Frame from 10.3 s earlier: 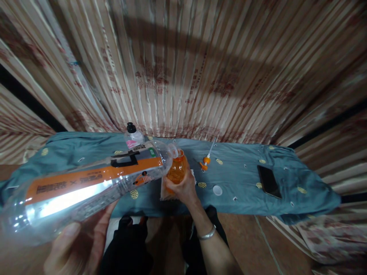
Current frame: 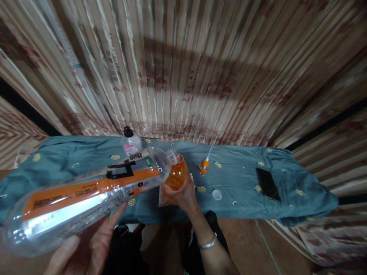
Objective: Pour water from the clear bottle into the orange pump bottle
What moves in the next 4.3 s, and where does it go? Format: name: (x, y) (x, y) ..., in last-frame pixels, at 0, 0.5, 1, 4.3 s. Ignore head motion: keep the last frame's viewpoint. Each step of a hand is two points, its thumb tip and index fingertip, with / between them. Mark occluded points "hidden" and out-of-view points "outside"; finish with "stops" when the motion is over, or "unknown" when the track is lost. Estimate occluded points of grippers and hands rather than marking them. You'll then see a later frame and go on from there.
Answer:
large clear plastic bottle with orange and silver label: hidden (89, 202) (98, 197) hidden
right hand: (164, 184)/(177, 163) (163, 187)/(177, 164) (163, 191)/(178, 163) (165, 189)/(170, 166)

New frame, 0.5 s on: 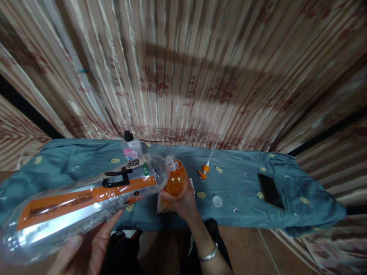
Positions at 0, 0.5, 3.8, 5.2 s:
large clear plastic bottle with orange and silver label: (86, 208) (95, 203) hidden (92, 207)
right hand: (162, 192)/(177, 169) (163, 197)/(178, 168) (164, 194)/(170, 171) (164, 193)/(171, 174)

